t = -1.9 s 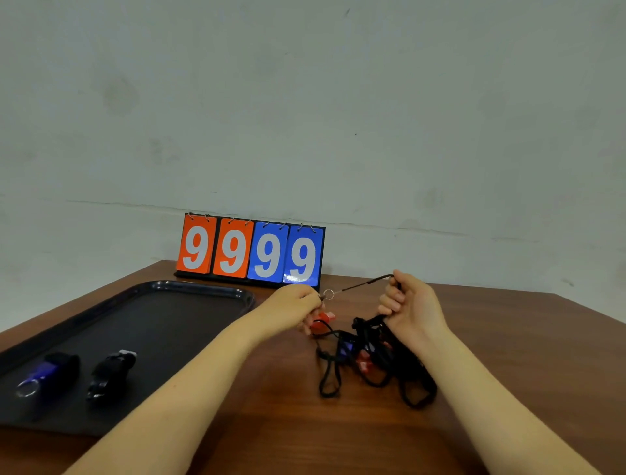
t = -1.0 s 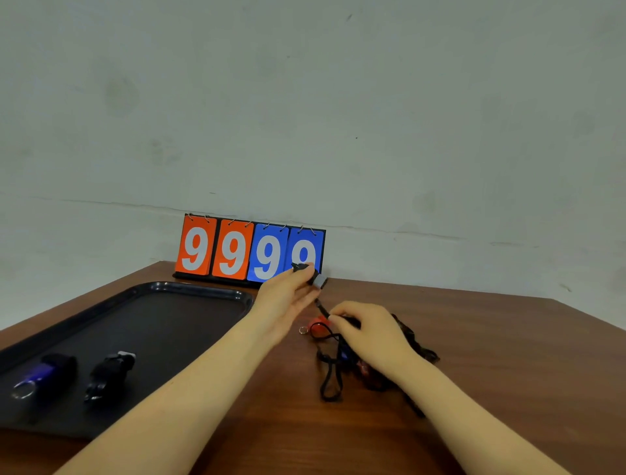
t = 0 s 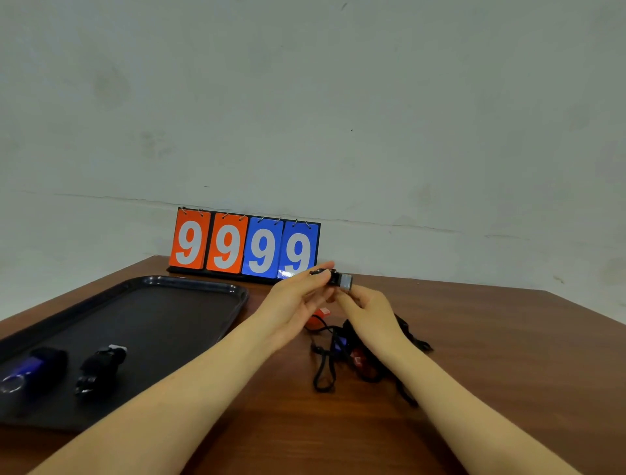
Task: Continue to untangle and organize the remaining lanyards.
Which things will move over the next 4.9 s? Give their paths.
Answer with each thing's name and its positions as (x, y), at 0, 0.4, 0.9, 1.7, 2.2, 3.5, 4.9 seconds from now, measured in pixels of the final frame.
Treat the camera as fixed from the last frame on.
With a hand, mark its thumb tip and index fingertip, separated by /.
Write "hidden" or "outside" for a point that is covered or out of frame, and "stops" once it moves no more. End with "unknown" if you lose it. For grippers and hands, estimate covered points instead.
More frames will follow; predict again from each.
gray whistle with black lanyard: (336, 279) (328, 288) (329, 304) (327, 284) (319, 290) (326, 286) (328, 286)
left hand: (329, 274)/(336, 264) (326, 278)/(331, 265) (329, 291)/(339, 281) (320, 273)/(328, 262) (318, 281)/(322, 271) (321, 277)/(325, 263) (321, 276)/(325, 262)
right hand: (335, 287)/(324, 295) (323, 299)/(321, 323) (349, 278)/(344, 298) (326, 300)/(330, 326) (319, 298)/(324, 323) (324, 298)/(320, 323) (325, 300)/(319, 324)

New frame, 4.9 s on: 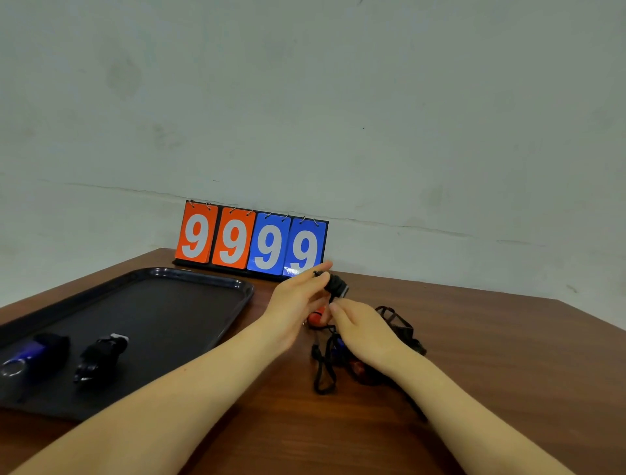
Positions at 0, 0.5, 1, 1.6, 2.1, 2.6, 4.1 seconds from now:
gray whistle with black lanyard: (335, 285) (327, 296) (347, 296) (337, 273) (343, 299) (344, 280) (330, 278)
left hand: (328, 274)/(333, 260) (325, 282)/(331, 266) (341, 283)/(354, 274) (329, 267)/(337, 253) (341, 285)/(351, 275) (334, 269)/(348, 264) (323, 259)/(329, 267)
right hand: (331, 299)/(324, 323) (340, 288)/(332, 306) (379, 280)/(369, 297) (328, 296)/(320, 323) (361, 273)/(351, 292) (359, 281)/(348, 287) (341, 285)/(343, 290)

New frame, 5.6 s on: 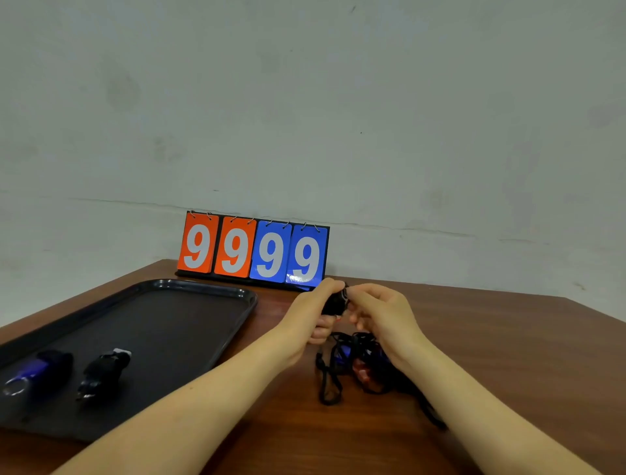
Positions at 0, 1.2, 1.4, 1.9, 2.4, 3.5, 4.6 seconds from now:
gray whistle with black lanyard: (335, 303) (329, 300) (326, 297) (322, 295) (326, 295) (333, 299) (342, 308)
left hand: (342, 283)/(341, 312) (334, 279)/(341, 303) (328, 278)/(337, 299) (332, 278)/(335, 298) (333, 271)/(339, 289) (331, 285)/(337, 290) (350, 287)/(352, 299)
right hand: (346, 291)/(339, 296) (339, 303)/(332, 305) (339, 299)/(329, 300) (342, 293)/(347, 293) (344, 294)/(340, 293) (344, 311)/(341, 314) (346, 298)/(343, 301)

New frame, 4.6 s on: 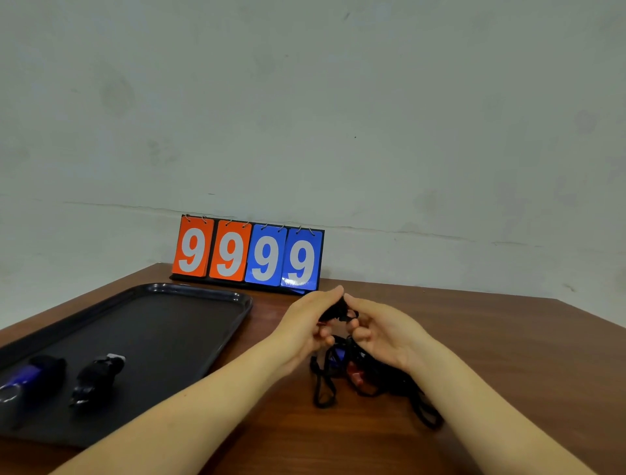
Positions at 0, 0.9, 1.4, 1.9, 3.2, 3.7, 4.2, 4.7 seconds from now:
gray whistle with black lanyard: (335, 310) (328, 295) (315, 286) (327, 291) (323, 297) (312, 296) (329, 306) (335, 311)
left hand: (344, 290)/(345, 302) (336, 272)/(344, 296) (322, 271)/(327, 288) (331, 280)/(340, 293) (321, 281)/(324, 300) (308, 278)/(325, 290) (326, 289)/(330, 307) (324, 293)/(329, 310)
right hand: (340, 301)/(337, 304) (343, 307)/(335, 305) (345, 286)/(343, 283) (343, 297)/(341, 300) (342, 300)/(338, 306) (327, 309)/(328, 308) (339, 296)/(332, 295) (337, 301)/(325, 302)

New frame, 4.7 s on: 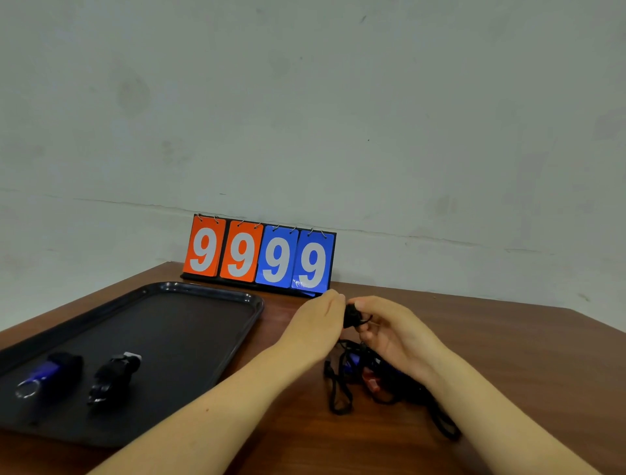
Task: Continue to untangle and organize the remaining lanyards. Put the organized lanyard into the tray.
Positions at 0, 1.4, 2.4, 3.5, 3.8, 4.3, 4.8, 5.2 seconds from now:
gray whistle with black lanyard: (351, 315) (340, 306) (340, 298) (215, 352) (165, 377) (172, 393) (174, 386) (176, 381)
left hand: (339, 297)/(344, 314) (341, 287)/(345, 308) (332, 283)/(357, 294) (109, 317)/(115, 298) outside outside (252, 375)/(261, 368) (326, 334)/(325, 322)
right hand: (354, 306)/(342, 306) (351, 310)/(344, 315) (347, 299)/(347, 275) (210, 335)/(226, 327) (164, 358)/(185, 348) (172, 363)/(204, 348) (352, 364)/(348, 382) (377, 317)/(369, 325)

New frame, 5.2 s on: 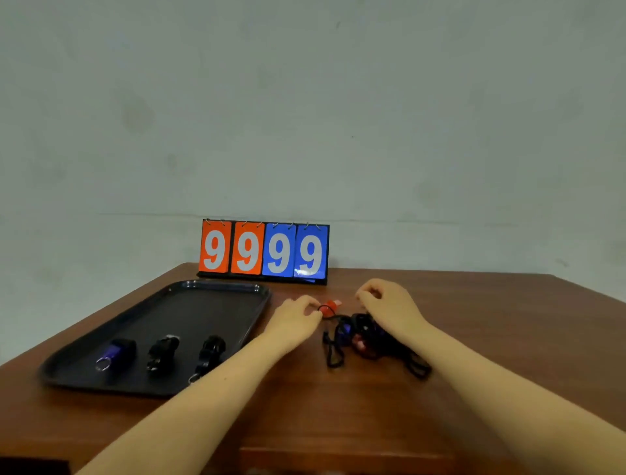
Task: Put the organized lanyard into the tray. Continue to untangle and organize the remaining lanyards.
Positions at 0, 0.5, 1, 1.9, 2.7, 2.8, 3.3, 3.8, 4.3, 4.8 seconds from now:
red whistle with black lanyard: (328, 309) (317, 302) (306, 295) (306, 296) (296, 333) (296, 333) (300, 331) (300, 327) (319, 289) (321, 288)
left hand: (321, 310)/(321, 301) (332, 314)/(330, 310) (322, 309)/(318, 307) (340, 324)/(339, 327) (258, 264)/(266, 266) (279, 266)/(283, 271) (328, 265)/(335, 270) (326, 270)/(326, 288) (327, 278)/(329, 289) (328, 279)/(333, 289)
right hand: (361, 293)/(355, 300) (353, 305)/(349, 311) (340, 312)/(345, 318) (368, 285)/(362, 291) (412, 245)/(418, 255) (398, 251)/(400, 260) (337, 282)/(330, 275) (372, 258)/(375, 275) (388, 282)/(384, 273) (355, 268)/(357, 285)

